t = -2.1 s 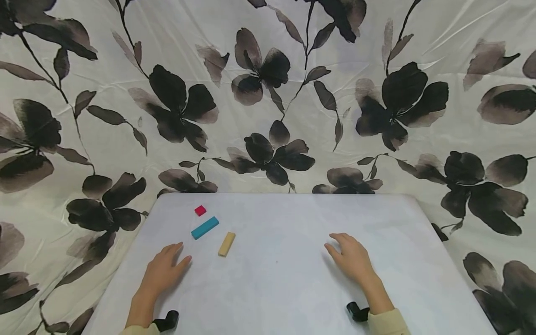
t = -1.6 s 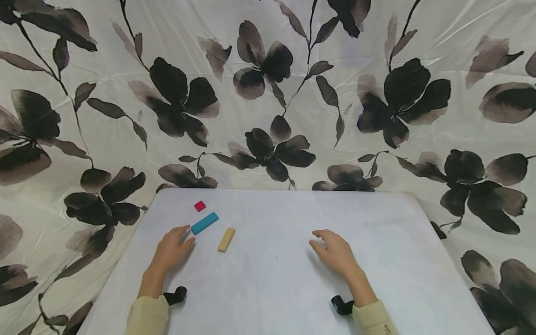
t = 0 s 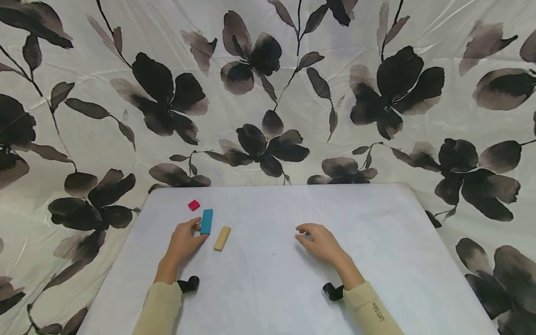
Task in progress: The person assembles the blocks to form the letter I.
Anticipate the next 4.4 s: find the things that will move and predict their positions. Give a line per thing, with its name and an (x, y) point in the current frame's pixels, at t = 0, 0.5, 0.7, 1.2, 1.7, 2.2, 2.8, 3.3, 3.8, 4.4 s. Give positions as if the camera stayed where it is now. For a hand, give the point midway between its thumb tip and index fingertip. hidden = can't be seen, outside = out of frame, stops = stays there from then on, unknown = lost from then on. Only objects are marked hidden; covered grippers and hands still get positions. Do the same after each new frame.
right hand: (288, 232) (278, 234) (274, 235) (273, 239) (270, 239) (262, 242) (257, 240) (256, 242) (256, 240) (259, 238)

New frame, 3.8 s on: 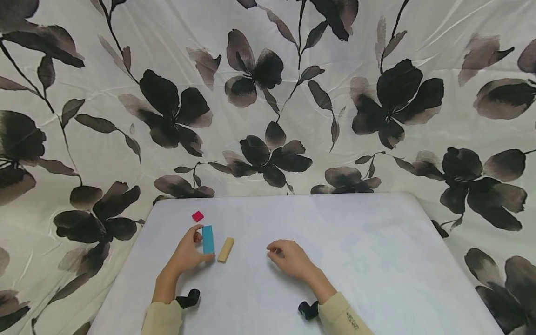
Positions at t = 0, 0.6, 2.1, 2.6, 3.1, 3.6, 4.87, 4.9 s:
blue rectangular block: (208, 239) (217, 238) (244, 231) (250, 233) (254, 235) (260, 235) (277, 236) (277, 236)
left hand: (203, 239) (212, 237) (239, 231) (244, 232) (248, 234) (254, 234) (271, 235) (271, 235)
right hand: (260, 251) (263, 248) (272, 242) (277, 241) (282, 241) (286, 241) stops

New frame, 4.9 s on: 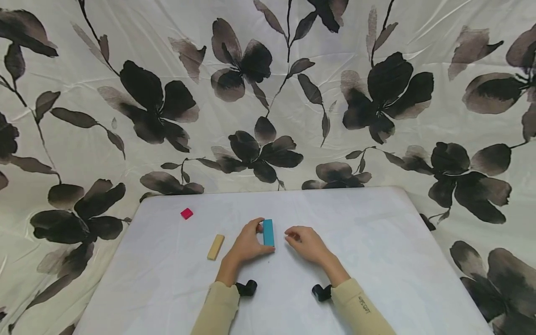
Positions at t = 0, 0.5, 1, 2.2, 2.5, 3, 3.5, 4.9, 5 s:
left hand: (262, 232) (265, 232) (265, 232) (265, 233) (266, 233) (265, 233) (265, 234) (237, 233) (232, 234)
right hand: (277, 235) (274, 233) (270, 233) (266, 233) stops

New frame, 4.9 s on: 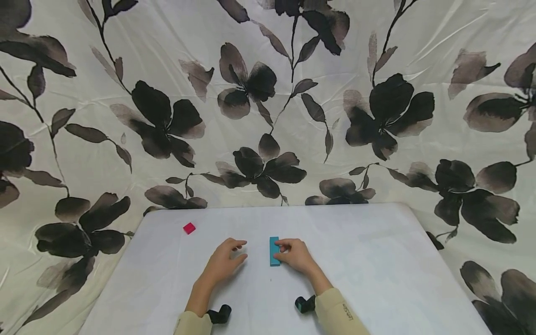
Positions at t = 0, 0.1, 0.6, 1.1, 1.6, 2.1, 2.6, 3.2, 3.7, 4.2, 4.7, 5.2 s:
natural wood rectangular block: (218, 262) (218, 262) (218, 262) (218, 262) (217, 264) (219, 264) (218, 264) (222, 265) (229, 269) (233, 272) (241, 274) (248, 276)
left hand: (240, 247) (235, 248) (213, 252) (212, 261) (213, 263) (215, 263) (215, 262) (218, 265) (223, 269) (228, 271) (236, 273) (243, 275)

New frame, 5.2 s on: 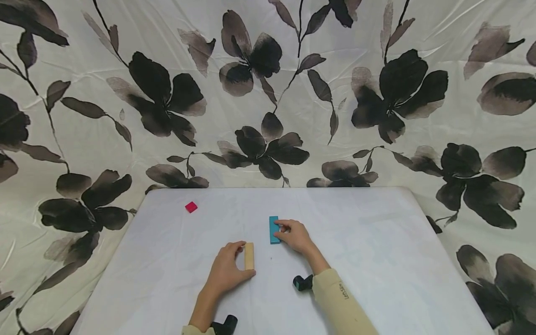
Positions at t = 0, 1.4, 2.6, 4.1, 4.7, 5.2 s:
natural wood rectangular block: (249, 256) (265, 257) (272, 257) (276, 254) stops
left hand: (244, 255) (259, 256) (266, 255) (270, 254) stops

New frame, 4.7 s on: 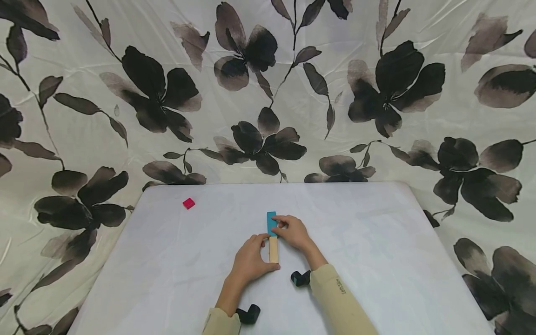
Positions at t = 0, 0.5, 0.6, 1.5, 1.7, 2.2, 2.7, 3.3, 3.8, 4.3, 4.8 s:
right hand: (264, 222) (264, 222) (265, 222) (264, 222) (265, 222) (265, 223) (264, 223) (264, 224) (264, 233) stops

